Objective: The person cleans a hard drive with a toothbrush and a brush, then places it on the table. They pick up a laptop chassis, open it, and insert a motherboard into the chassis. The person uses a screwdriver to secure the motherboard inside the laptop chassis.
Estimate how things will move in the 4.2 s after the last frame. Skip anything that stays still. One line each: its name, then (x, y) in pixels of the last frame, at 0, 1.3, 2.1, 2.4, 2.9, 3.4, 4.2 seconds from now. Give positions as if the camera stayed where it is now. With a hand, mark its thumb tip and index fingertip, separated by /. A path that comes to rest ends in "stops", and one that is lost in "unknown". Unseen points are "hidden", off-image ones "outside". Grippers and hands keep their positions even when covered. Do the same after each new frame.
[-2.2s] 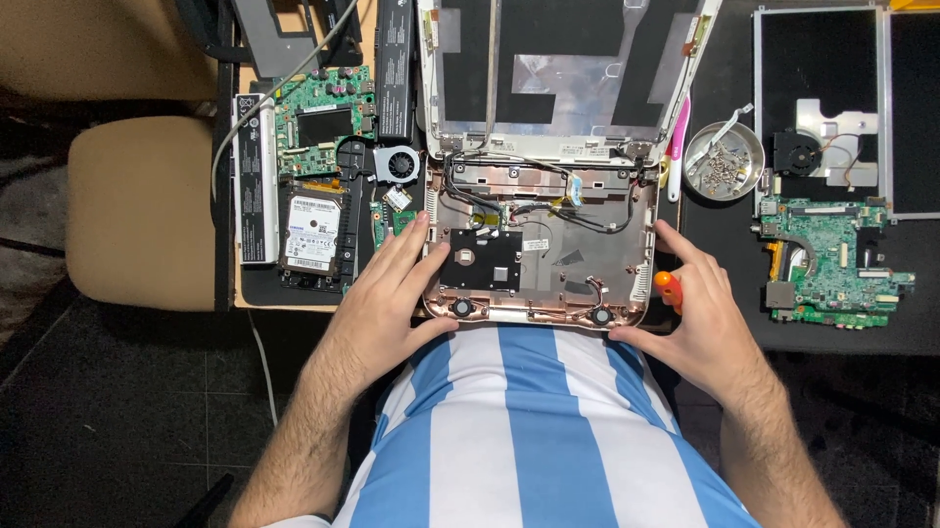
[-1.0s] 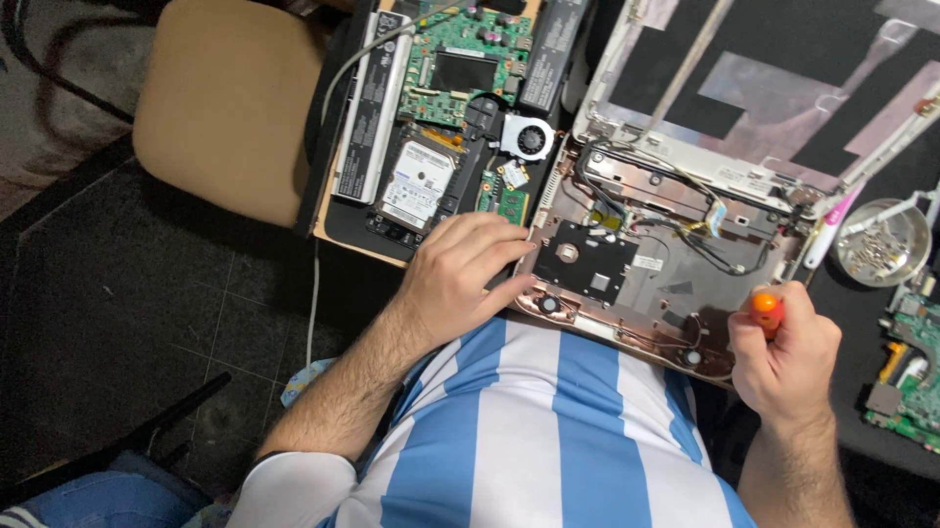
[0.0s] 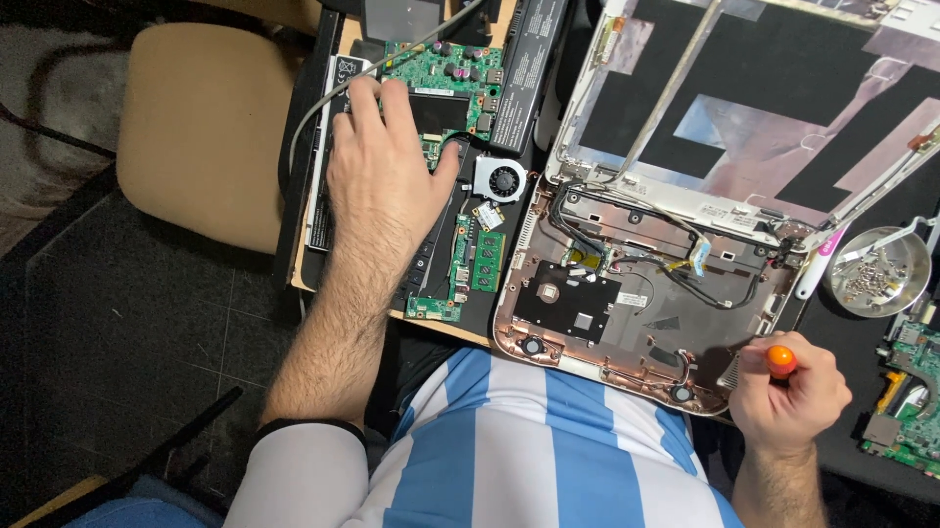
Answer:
green motherboard with black centre patch: (438, 103) (620, 328) (602, 338) (559, 332) (493, 308) (501, 302) (509, 303)
orange-handled screwdriver: (778, 362) (821, 390) (799, 403) stops
left hand: (452, 146)/(400, 95) (562, 349)/(548, 304) (588, 412)/(580, 306) (539, 377)/(532, 309) (478, 367)/(470, 290) (489, 365)/(481, 290) (495, 364)/(490, 290)
right hand: (754, 345)/(768, 345) (795, 377)/(802, 352) (623, 392)/(668, 361) (567, 403)/(608, 375) (648, 277)/(574, 247) (636, 260)/(628, 261) (631, 252)/(636, 272)

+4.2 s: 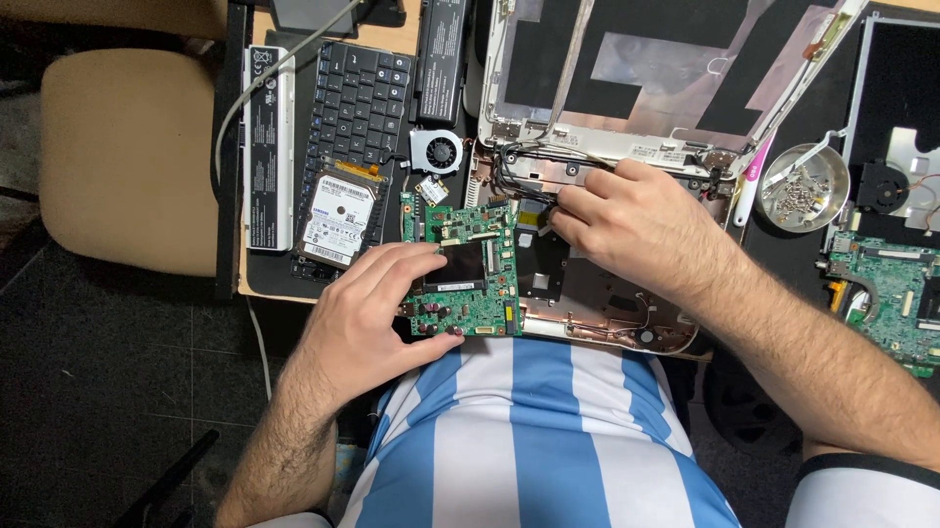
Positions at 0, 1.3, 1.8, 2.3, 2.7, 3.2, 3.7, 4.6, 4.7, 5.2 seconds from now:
green motherboard with black centre patch: (463, 271) (465, 274) (466, 276) (466, 278) (465, 280) (509, 267) (510, 267) (492, 271) stops
black laptop wire bundle with white connectors: (540, 201) (543, 210) (542, 214) (529, 195) (529, 195) (551, 178) (549, 185) (537, 203) stops
left hand: (460, 336)/(442, 261) (459, 340)/(445, 265) (460, 341)/(447, 268) (460, 342)/(448, 269) (460, 344)/(447, 271) (493, 326)/(488, 264) (495, 324)/(493, 263) (478, 328)/(481, 266) stops
right hand: (576, 208)/(583, 227) (598, 213)/(570, 204) (557, 229)/(562, 208) (573, 215)/(564, 215) (565, 220)/(558, 207) (579, 189)/(573, 186) (583, 195)/(570, 195) (597, 215)/(587, 227) (594, 215)/(586, 224) (577, 208)/(585, 217)

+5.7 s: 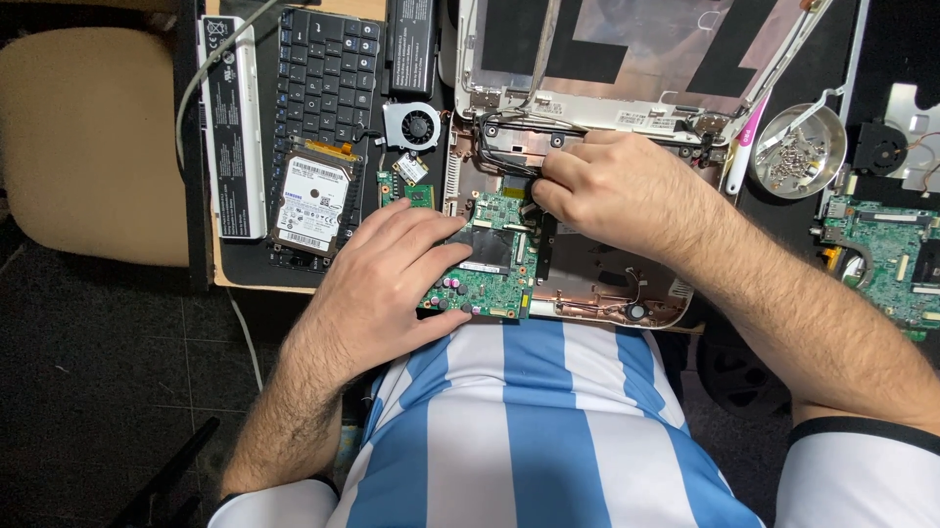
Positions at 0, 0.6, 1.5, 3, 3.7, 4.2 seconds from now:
green motherboard with black centre patch: (480, 255) (508, 236) (510, 227) (518, 228) (521, 224) (526, 225)
orange-handled screwdriver: (719, 245) (719, 245) (719, 245) (719, 245) (791, 252) (800, 265)
black laptop wire bundle with white connectors: (526, 176) (540, 164) (536, 180) (550, 192) stops
left hand: (469, 314)/(467, 252) (489, 294)/(483, 234) (506, 278)/(496, 222) (527, 237)/(530, 179) (527, 248)/(517, 174) (528, 263)/(506, 236)
right hand: (566, 179)/(571, 199) (568, 169)/(562, 169) (570, 188)/(555, 188) (588, 322)/(589, 284) (717, 258)/(742, 222) (707, 263)/(723, 228)

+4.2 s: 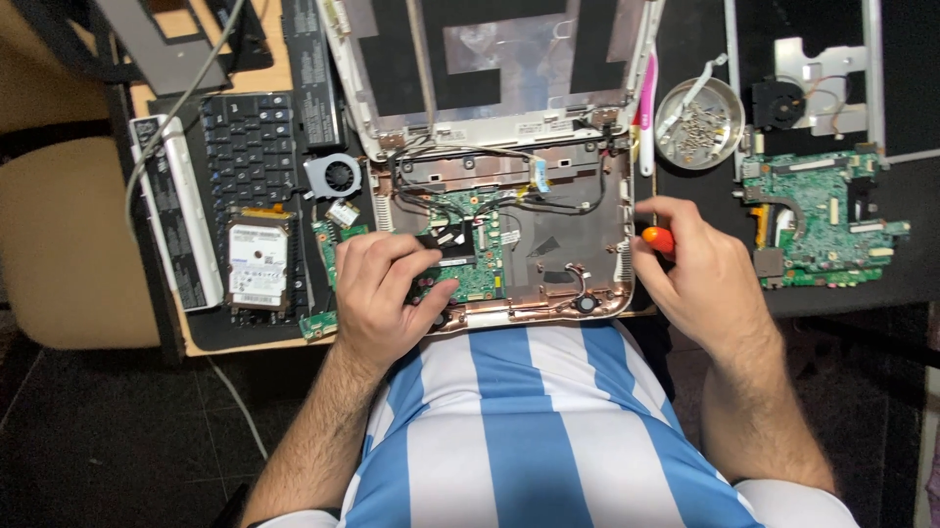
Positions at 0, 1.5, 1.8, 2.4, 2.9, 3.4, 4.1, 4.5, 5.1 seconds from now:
orange-handled screwdriver: (656, 241) (726, 230) (706, 212) (705, 205) (760, 180) (711, 199) (752, 163) (721, 200) (763, 141)
left hand: (456, 281)/(434, 260) (452, 260)/(439, 273) stops
right hand: (640, 246)/(648, 210) (698, 221)/(705, 206) (700, 218)/(701, 197) (704, 213)/(706, 193) (753, 187)/(763, 179) (711, 207)/(712, 189) (750, 166)/(744, 149) (707, 212)/(700, 188) (749, 144)/(749, 139)

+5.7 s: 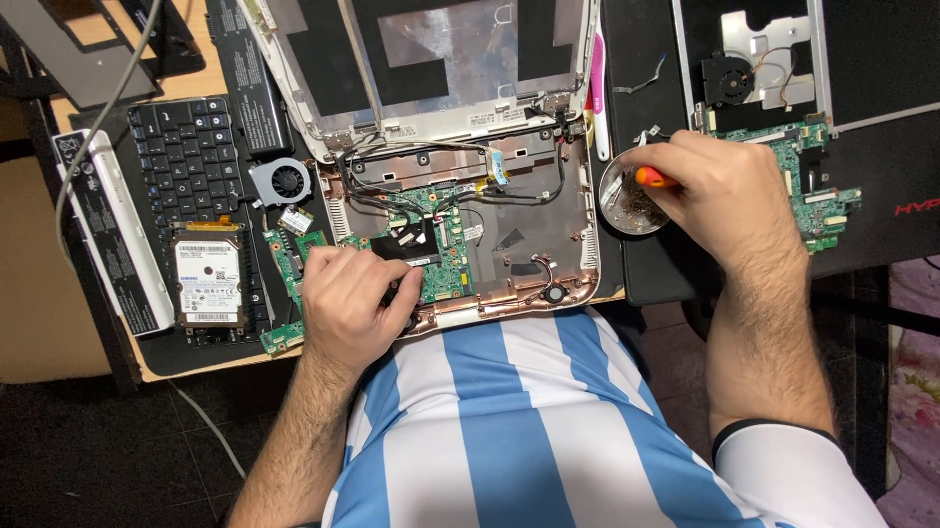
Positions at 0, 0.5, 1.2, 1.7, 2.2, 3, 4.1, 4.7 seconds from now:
green motherboard with black centre patch: (413, 246) (412, 247) (414, 243) (415, 244) (416, 247) (397, 253) stops
orange-handled screwdriver: (652, 177) (645, 179) (739, 166) (704, 193) (687, 191) (516, 250) (495, 257) (509, 268)
white ribbon cable: (623, 170) (628, 165) (642, 84) stops
left hand: (417, 262)/(406, 277) (417, 261)/(406, 277) (418, 261)/(405, 276) (418, 259)/(406, 275) (417, 261)/(411, 272) (446, 296)/(422, 278) (431, 287)/(421, 285) (433, 308)/(427, 302)
right hand: (648, 182)/(631, 159) (642, 178)/(635, 165) (730, 146)/(716, 142) (696, 185)/(729, 171) (671, 172)/(711, 163) (511, 250)/(532, 219) (486, 260)/(505, 226) (495, 275)/(520, 223)

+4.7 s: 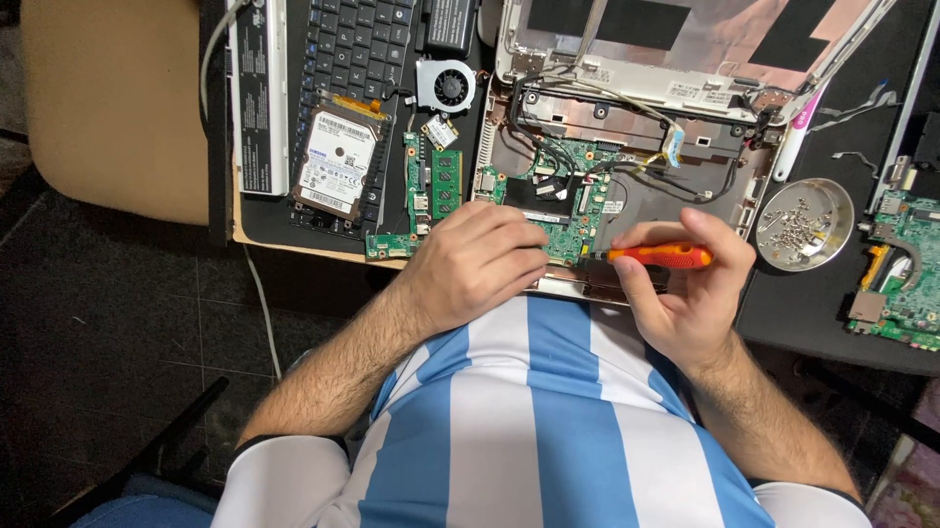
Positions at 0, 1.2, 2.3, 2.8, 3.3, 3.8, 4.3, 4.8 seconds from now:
orange-handled screwdriver: (649, 255) (620, 269) (605, 271) (602, 276) (590, 275) (584, 271) (581, 273) hidden
right hand: (624, 257)/(689, 213) (596, 266)/(637, 236) (592, 276)/(617, 267) (587, 281)/(611, 276) (579, 287)/(597, 275) (577, 273)/(633, 295) (621, 268)/(625, 295) (609, 284)/(607, 294)

